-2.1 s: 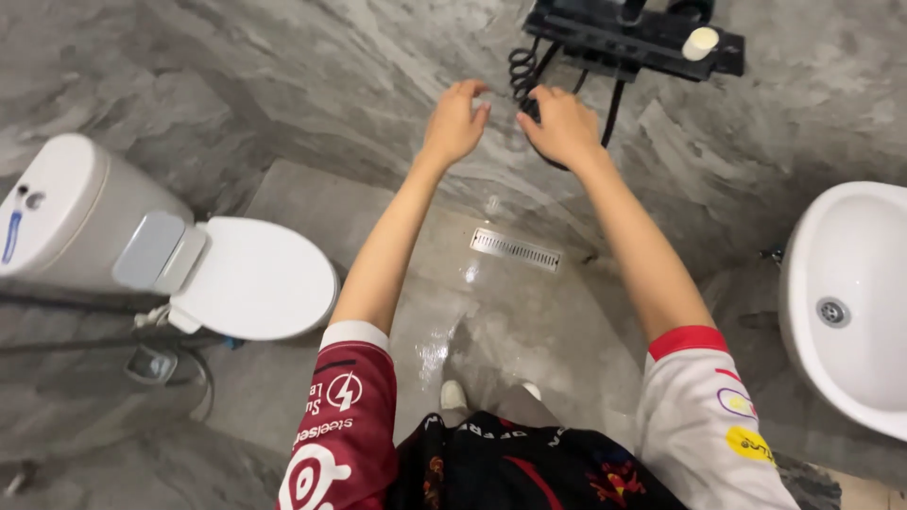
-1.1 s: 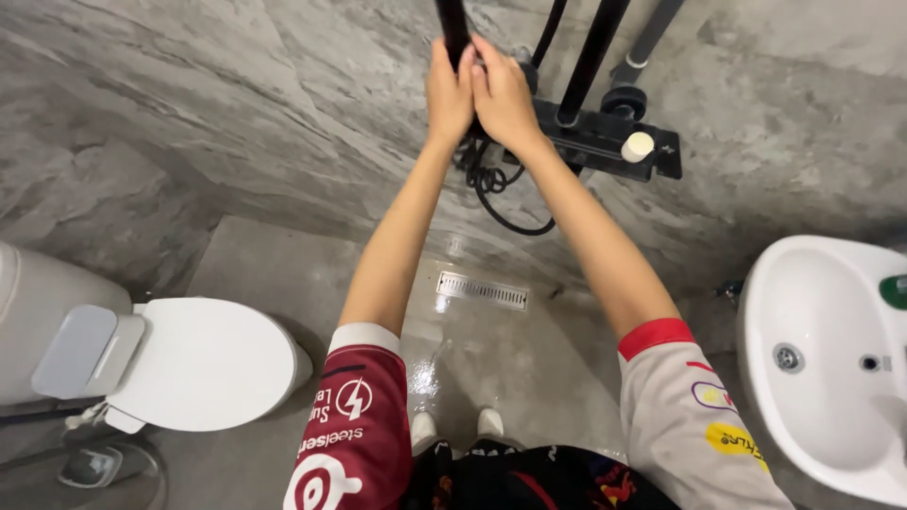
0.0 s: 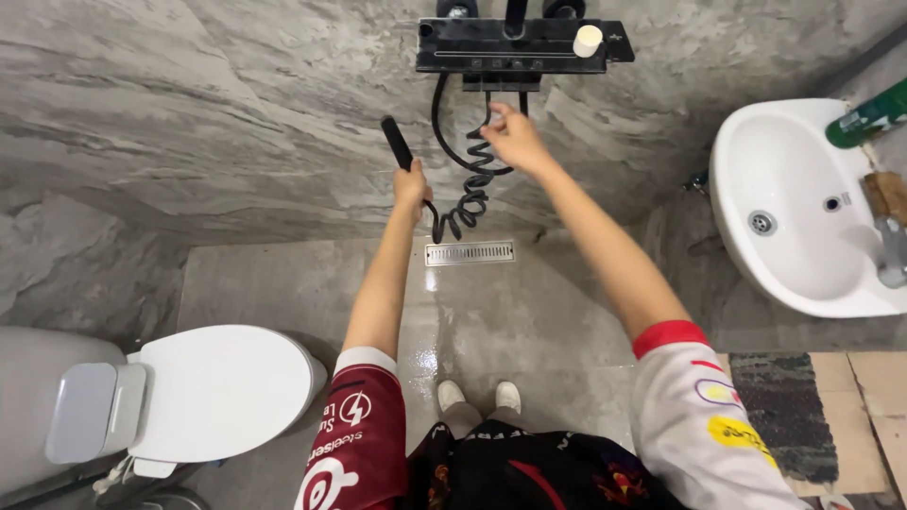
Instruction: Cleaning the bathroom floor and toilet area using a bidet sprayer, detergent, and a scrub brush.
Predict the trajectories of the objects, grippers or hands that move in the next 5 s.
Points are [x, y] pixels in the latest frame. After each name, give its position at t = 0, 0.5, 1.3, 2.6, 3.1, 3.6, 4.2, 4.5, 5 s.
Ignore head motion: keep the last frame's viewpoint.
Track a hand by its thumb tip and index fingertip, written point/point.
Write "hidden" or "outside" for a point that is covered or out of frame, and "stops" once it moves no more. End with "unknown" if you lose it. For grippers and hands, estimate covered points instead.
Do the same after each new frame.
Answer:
black handheld sprayer with coiled hose: [402, 153] [407, 145] [398, 151] [395, 142] [393, 150] [377, 155] [366, 145] [332, 115] [260, 85]
black shower mixer lever: [619, 41] [619, 41] [619, 41] [563, 19] [580, 4] [580, 4] [580, 4] hidden hidden
left hand: [416, 154]/[421, 173] [419, 146]/[422, 161] [410, 151]/[414, 162] [407, 145]/[411, 158] [403, 148]/[409, 158] [384, 149]/[393, 162] [386, 151]/[397, 155] [344, 172]/[354, 174] [266, 206]/[275, 204]
right hand: [484, 127]/[487, 106] [473, 98]/[471, 81] [602, 67]/[572, 82] [584, 26]/[580, 58] [506, 99]/[501, 97] [489, 64]/[481, 80] [364, 161]/[370, 158] [332, 133]/[337, 101] [274, 109]/[247, 62]

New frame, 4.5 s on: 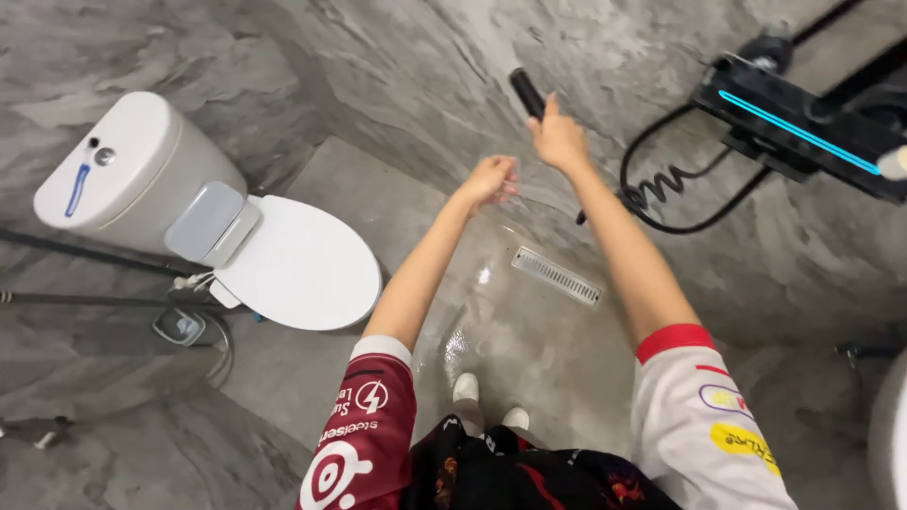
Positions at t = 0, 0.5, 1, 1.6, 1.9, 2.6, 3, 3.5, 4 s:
black handheld sprayer with coiled hose: [536, 105] [513, 52] [424, 25] [388, 39] [370, 46] [326, 85] [311, 96] [294, 118] [368, 68]
left hand: [515, 158]/[519, 164] [440, 146]/[444, 148] [377, 161]/[381, 163] [361, 161]/[366, 163] [354, 169]/[358, 169] [318, 199]/[323, 198] [318, 198]/[322, 196] [322, 194]/[326, 194] [326, 176]/[326, 176]
right hand: [529, 121]/[551, 97] [515, 77]/[524, 27] [429, 54]/[427, 1] [403, 66]/[382, 24] [386, 68]/[366, 24] [346, 100]/[323, 57] [331, 116]/[301, 79] [316, 134]/[281, 110] [384, 89]/[362, 55]

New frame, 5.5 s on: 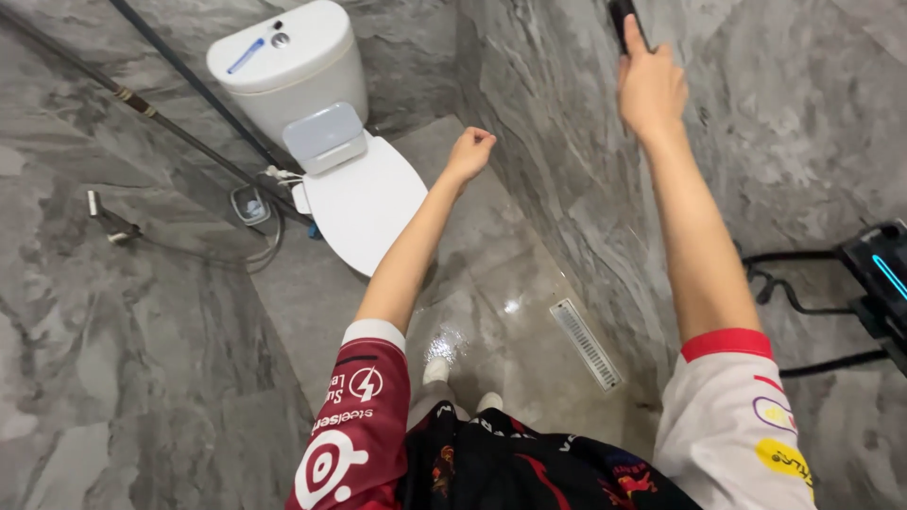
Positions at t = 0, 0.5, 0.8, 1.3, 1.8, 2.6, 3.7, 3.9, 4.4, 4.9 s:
black handheld sprayer with coiled hose: [626, 28] [659, 56] [689, 84] [740, 218] [700, 196] [584, 59] [646, 213] [685, 241] [580, 231] [597, 241]
left hand: [493, 135]/[489, 135] [528, 123]/[525, 123] [545, 130]/[544, 131] [593, 197]/[591, 194] [567, 174]/[564, 170] [479, 123]/[477, 121] [577, 212]/[576, 209] [565, 195]/[564, 192] [596, 221]/[596, 241] [596, 253]/[617, 236]
right hand: [623, 62]/[628, 16] [652, 85]/[662, 44] [675, 112]/[691, 75] [720, 234]/[753, 207] [698, 223]/[711, 188] [593, 85]/[579, 55] [638, 233]/[652, 213] [669, 252]/[696, 244] [571, 242]/[578, 245] [550, 252]/[563, 250]

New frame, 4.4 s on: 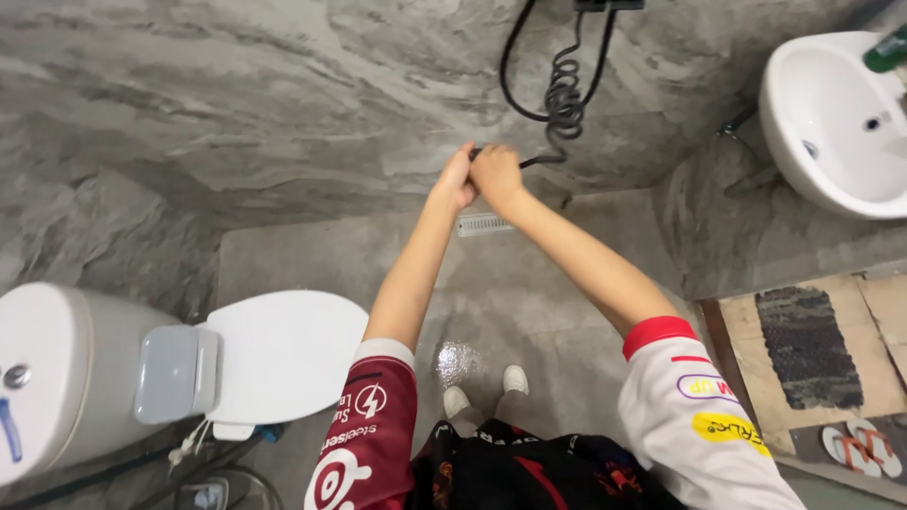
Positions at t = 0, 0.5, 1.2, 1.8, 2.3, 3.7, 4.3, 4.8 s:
black handheld sprayer with coiled hose: [475, 156] [497, 146] [563, 152] [591, 123] [603, 76] outside [668, 30] [621, 95]
left hand: [472, 137]/[490, 146] [502, 151]/[491, 124] [558, 139]/[565, 153] [579, 95]/[574, 84] [599, 108]/[598, 58] [703, 5]/outside [670, 45]/[667, 7] [622, 104]/[617, 74]
right hand: [483, 168]/[488, 164] [499, 195]/[500, 182] [563, 132]/[559, 145] [591, 101]/[586, 110] [610, 70]/[599, 84] [699, 43]/[691, 48] [701, 69]/[697, 72] [665, 94]/[667, 89]

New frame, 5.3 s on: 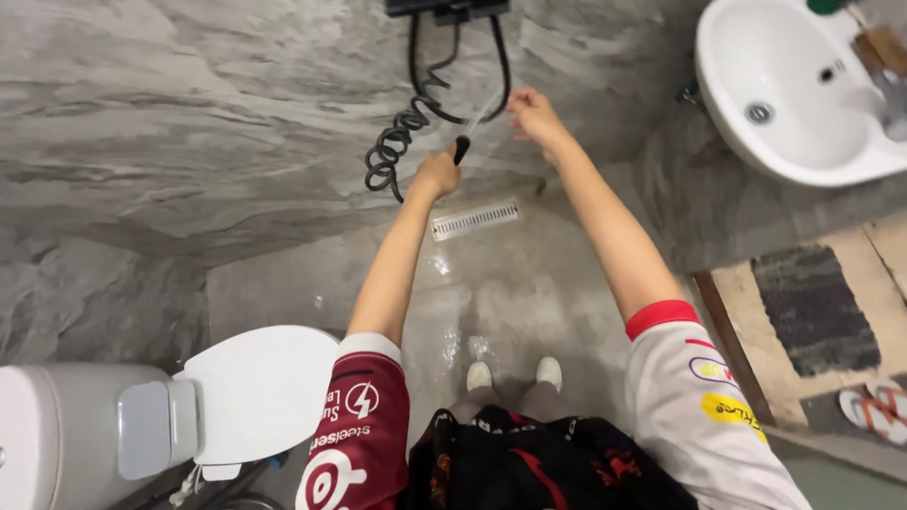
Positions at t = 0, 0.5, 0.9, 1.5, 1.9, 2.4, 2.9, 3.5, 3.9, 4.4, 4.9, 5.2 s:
black handheld sprayer with coiled hose: [459, 152] [411, 171] [446, 167] [377, 201] [237, 111] [308, 13] [362, 6] [355, 15] [355, 15] [355, 15] [355, 15] hidden
white bottle cap: outside outside outside outside outside outside outside [526, 51] [542, 52] [556, 54] [528, 57] [537, 57]
green detergent bottle: [826, 4] [826, 4] [826, 4] [826, 4] [826, 4] [826, 4] [826, 4] [826, 4] [826, 4] [826, 4] [826, 4] [519, 96]
left hand: [457, 167]/[454, 145] [411, 177]/[409, 167] [439, 164]/[441, 164] [378, 184]/[378, 181] [266, 106]/[239, 90] [349, 9]/[338, 29] [400, 24]/[386, 34] [484, 35]/[467, 3] [546, 36]/[542, 4] [585, 52]/[588, 28] [562, 64]/[561, 43] [568, 68]/[573, 45]
right hand: [511, 99]/[508, 97] [485, 69]/[478, 53] [483, 134]/[466, 112] [366, 134]/[363, 145] [310, 129]/[303, 108] [426, 87]/[422, 80] [461, 93]/[458, 88] [534, 48]/outside [539, 56]/[559, 23] [569, 76]/[598, 44] [578, 91]/[608, 73] [557, 82]/[574, 65]

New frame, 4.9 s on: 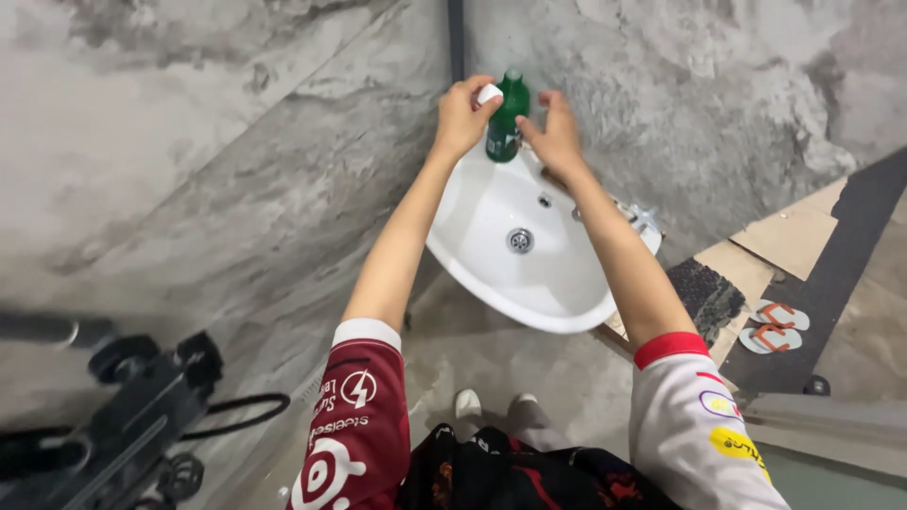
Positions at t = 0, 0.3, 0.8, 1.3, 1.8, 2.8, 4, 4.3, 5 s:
white bottle cap: [489, 96] [504, 95] [489, 91] [493, 92] [496, 94] [392, 119] outside outside outside
green detergent bottle: [506, 120] [500, 141] [486, 139] [481, 141] [485, 144] [406, 166] outside outside outside
left hand: [500, 99]/[492, 80] [510, 101]/[508, 77] [492, 98]/[492, 72] [479, 103]/[489, 94] [496, 102]/[495, 74] [387, 141]/[372, 121] outside outside outside
right hand: [521, 120]/[543, 96] [499, 117]/[509, 96] [481, 117]/[494, 102] [474, 118]/[491, 103] [484, 116]/[495, 96] [384, 184]/[392, 134] outside outside outside

